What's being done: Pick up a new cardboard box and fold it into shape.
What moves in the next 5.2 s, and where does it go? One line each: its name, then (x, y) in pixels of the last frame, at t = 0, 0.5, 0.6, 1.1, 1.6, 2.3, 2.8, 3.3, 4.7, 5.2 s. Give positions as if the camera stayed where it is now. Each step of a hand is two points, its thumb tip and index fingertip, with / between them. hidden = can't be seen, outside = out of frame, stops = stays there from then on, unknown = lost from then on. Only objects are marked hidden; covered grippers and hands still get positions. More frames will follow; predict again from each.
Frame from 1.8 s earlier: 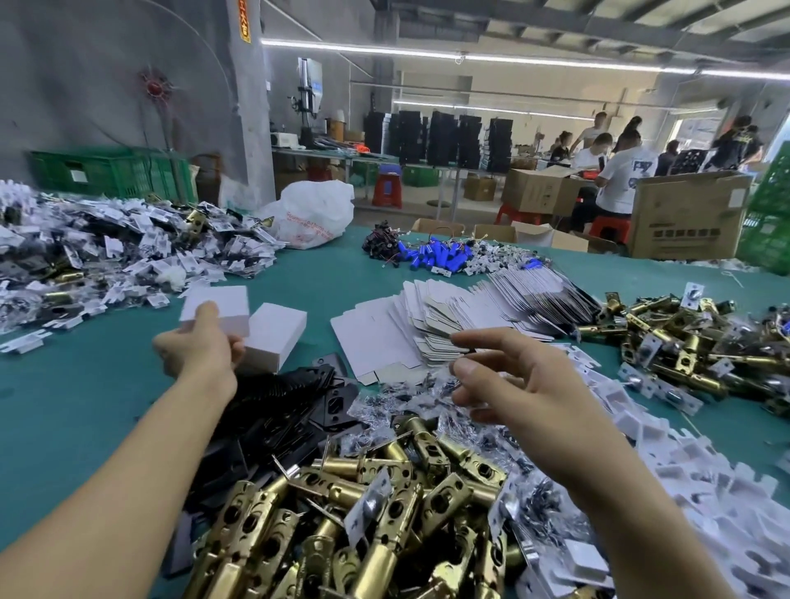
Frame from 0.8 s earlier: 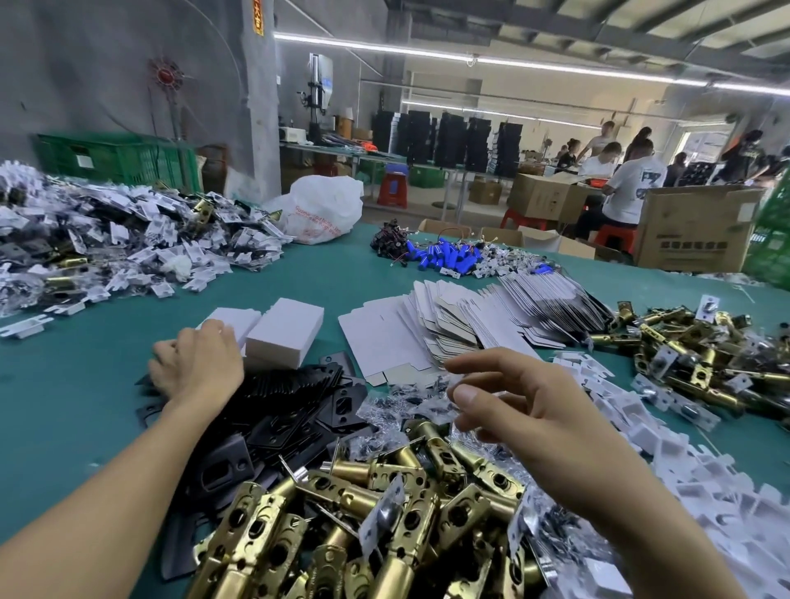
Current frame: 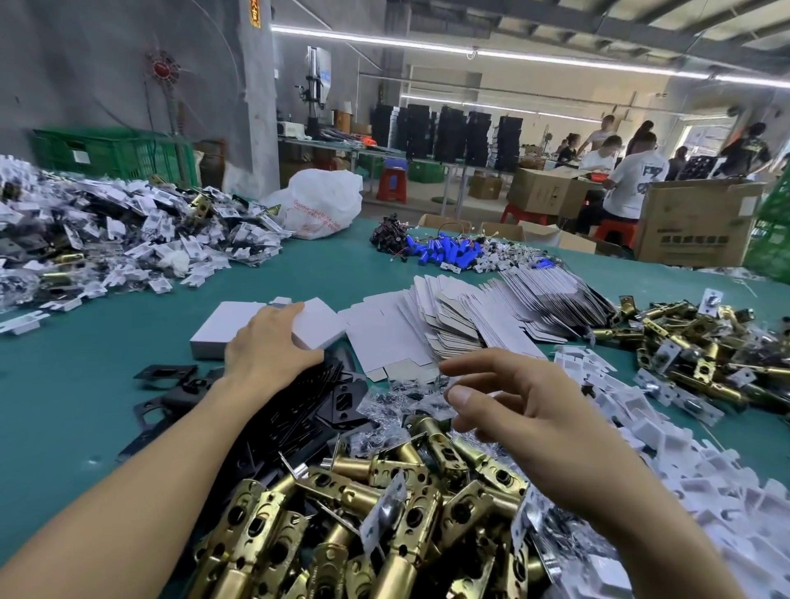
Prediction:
closed white cardboard box: (227, 329) (236, 313) (235, 312) (219, 320) stops
closed white cardboard box: (314, 325) (272, 339) stops
white folding carton with flaps: (381, 337) (381, 337) (381, 337) (381, 337) (383, 326) (398, 313) (499, 336) (417, 345) (412, 336) (398, 324)
left hand: (323, 347)/(296, 301) (269, 325)/(215, 310) (261, 326)/(214, 308) (349, 336)/(344, 318) (394, 360)/(374, 350) (378, 316)/(388, 311) (463, 378)/(464, 376) (437, 280)/(372, 287) (468, 302)/(421, 301) (464, 306)/(389, 277)
right hand: (450, 393)/(436, 371) (442, 398)/(428, 371) (440, 399)/(428, 372) (437, 422)/(423, 408) (438, 418)/(427, 398) (463, 384)/(453, 365) (496, 369)/(499, 388) (442, 387)/(451, 408) (443, 389)/(451, 382) (434, 411)/(429, 329)

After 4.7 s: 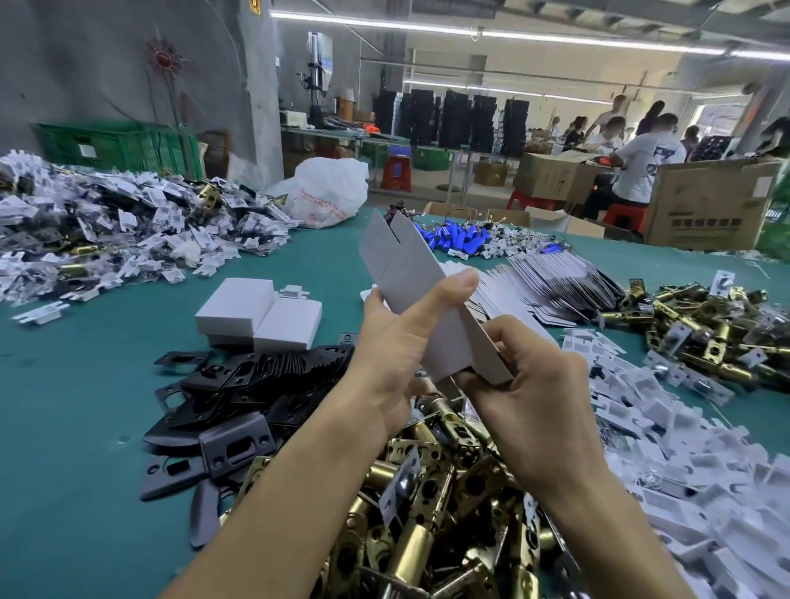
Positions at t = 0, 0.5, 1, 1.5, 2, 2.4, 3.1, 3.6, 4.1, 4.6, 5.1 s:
white folding carton with flaps: (432, 309) (424, 300) (467, 279) (474, 371) (473, 369) (484, 372) (475, 358) (477, 356) (470, 347) (478, 379) (473, 397)
left hand: (481, 281)/(432, 284) (478, 285)/(401, 260) (510, 324)/(460, 258) (503, 330)/(491, 282) (522, 307)/(448, 234) (528, 305)/(442, 255) (477, 245)/(477, 230) (486, 280)/(495, 252) (491, 271)/(474, 277) (517, 306)/(492, 285) (553, 320)/(512, 281)
right hand: (456, 368)/(464, 360) (447, 390)/(442, 310) (488, 316)/(507, 234) (514, 317)/(524, 247) (490, 325)/(495, 243) (500, 329)/(499, 274) (518, 312)/(495, 278) (539, 312)/(514, 306) (534, 308)/(562, 238) (548, 304)/(564, 262) (544, 314)/(550, 285)

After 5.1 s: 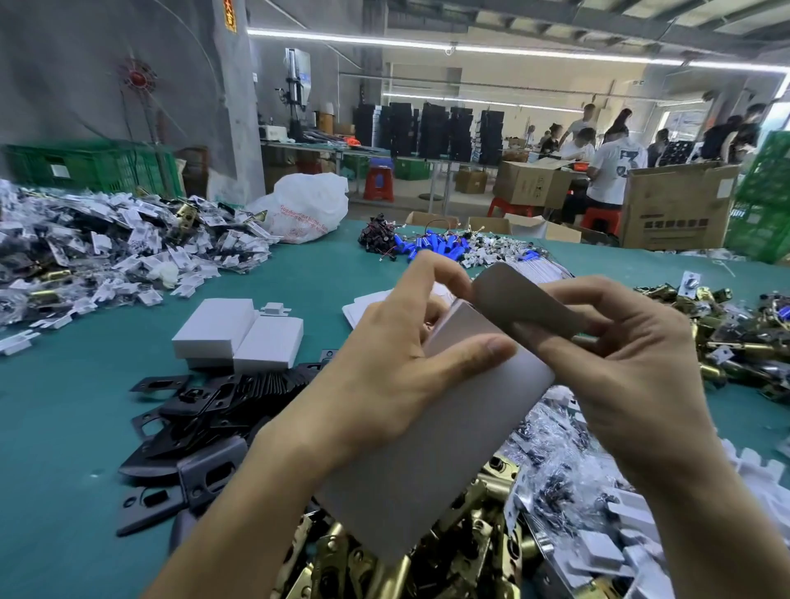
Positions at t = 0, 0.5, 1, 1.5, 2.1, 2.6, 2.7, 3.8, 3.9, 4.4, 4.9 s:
white folding carton with flaps: (444, 414) (424, 408) (421, 417) (418, 424) (413, 420) (408, 415) (407, 417) (394, 435) (394, 435) (403, 431) (407, 428)
left hand: (515, 336)/(477, 299) (485, 339)/(447, 286) (499, 360)/(468, 285) (510, 375)/(474, 293) (488, 347)/(460, 310) (422, 265)/(426, 313) (413, 261)/(423, 313) (421, 280)/(403, 340) (421, 280)/(407, 337) (419, 279)/(426, 313) (438, 278)/(427, 286)
right hand: (510, 328)/(512, 302) (508, 335)/(488, 314) (493, 333)/(483, 323) (490, 331)/(498, 337) (494, 355)/(473, 321) (466, 369)/(446, 306) (451, 374)/(437, 303) (479, 345)/(467, 318) (477, 349)/(456, 326) (495, 349)/(453, 321) (446, 349)/(436, 304)

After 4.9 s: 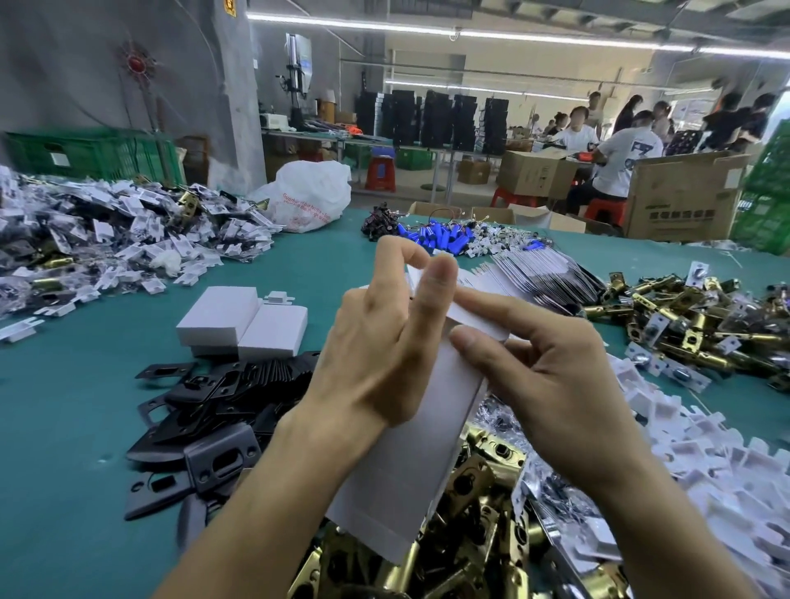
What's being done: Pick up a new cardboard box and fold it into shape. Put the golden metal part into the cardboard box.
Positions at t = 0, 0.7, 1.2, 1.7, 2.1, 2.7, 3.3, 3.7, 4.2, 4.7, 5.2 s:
white folding carton with flaps: (417, 414) (450, 325) (454, 325) (451, 319) (441, 309) (450, 314) (490, 251) (419, 296) (387, 272) (370, 276) (397, 305)
golden metal door latch: hidden hidden hidden hidden hidden hidden hidden hidden hidden (453, 485) (510, 330)
left hand: (451, 260)/(436, 270) (474, 377)/(460, 261) (502, 368)/(462, 257) (498, 355)/(449, 246) (491, 324)/(428, 227) (494, 330)/(448, 230) (518, 306)/(470, 287) (470, 288)/(411, 256) (435, 314)/(362, 263) (410, 273)/(350, 246) (434, 320)/(395, 266)
right hand: (456, 335)/(446, 289) (508, 305)/(509, 297) (516, 305)/(524, 314) (504, 301)/(502, 300) (459, 329)/(481, 274) (462, 323)/(487, 250) (518, 305)/(561, 256) (424, 386)/(450, 348) (445, 471)/(461, 443) (447, 452)/(462, 445) (561, 294)/(555, 290)

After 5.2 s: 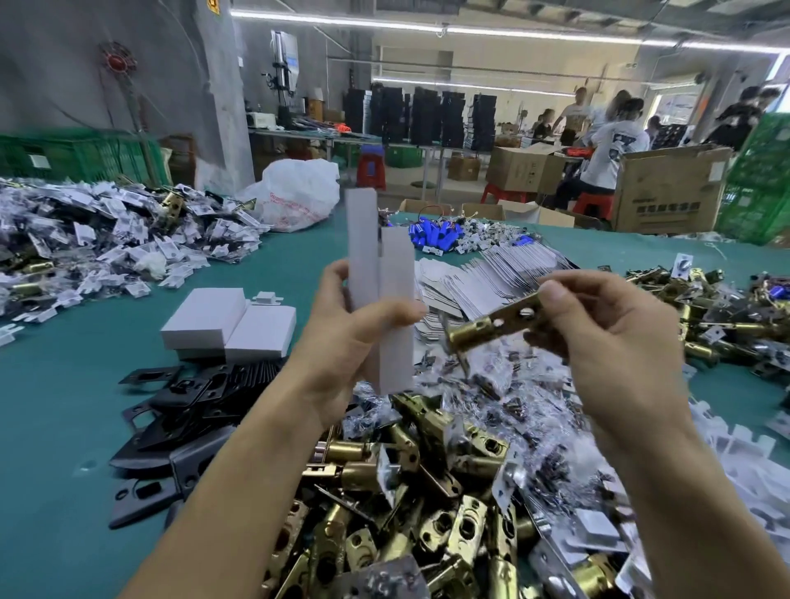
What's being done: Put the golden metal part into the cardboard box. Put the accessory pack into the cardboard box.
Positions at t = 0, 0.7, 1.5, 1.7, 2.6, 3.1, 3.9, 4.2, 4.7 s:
white folding carton with flaps: (383, 303) (430, 377) (385, 320) (376, 309) (408, 307) (443, 333) (467, 342) (471, 323) (467, 332)
golden metal door latch: (496, 325) (545, 290) hidden hidden hidden hidden hidden hidden hidden
small white accessory piece: hidden hidden hidden hidden (595, 374) (524, 258) (539, 260) (510, 265) (489, 280)
left hand: (419, 317)/(381, 264) (444, 373)/(496, 404) unknown
right hand: (546, 288)/(539, 283) (633, 237)/(627, 216) (520, 295)/(499, 301) (566, 376)/(543, 355) (613, 401)/(584, 391) (557, 259)/(544, 221) (526, 258)/(563, 212) (512, 262)/(523, 262) (498, 277)/(499, 284)

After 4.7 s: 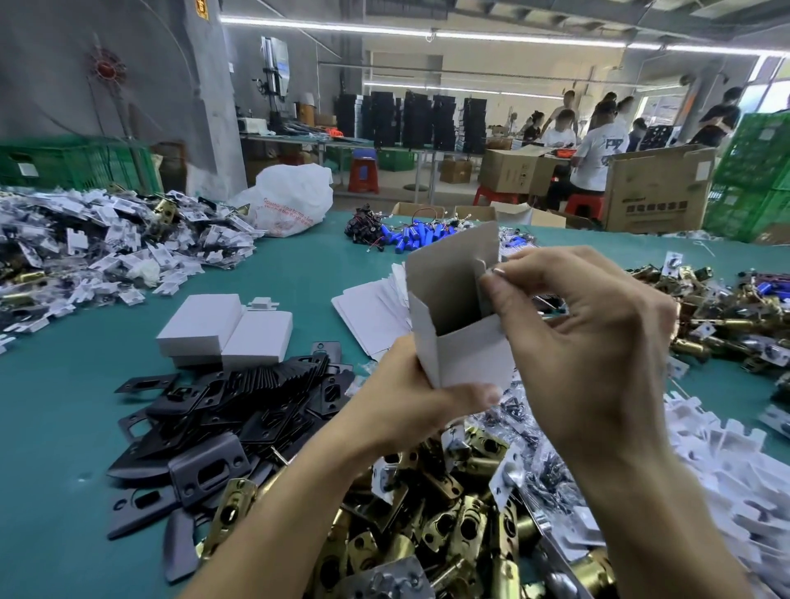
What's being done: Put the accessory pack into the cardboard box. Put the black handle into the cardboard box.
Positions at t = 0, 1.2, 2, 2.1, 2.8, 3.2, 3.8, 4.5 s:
white folding carton with flaps: (464, 333) (484, 314) (472, 315) (472, 315) (464, 321) (418, 356) stops
black metal plate: hidden hidden (339, 381) (338, 381) (360, 232) (410, 271) (410, 303) hidden
left hand: (497, 391)/(495, 352) (323, 380)/(328, 364) (356, 404)/(343, 371) (359, 405)/(343, 378) (340, 233)/(337, 228) (398, 257)/(401, 250) (394, 293)/(398, 297) (407, 306)/(397, 322)
right hand: (494, 279)/(495, 285) (473, 354)/(480, 335) (466, 355)/(472, 328) (466, 356)/(471, 329) (461, 357)/(466, 334) (433, 391)/(420, 359) (434, 397)/(418, 363) (436, 399)/(422, 366)

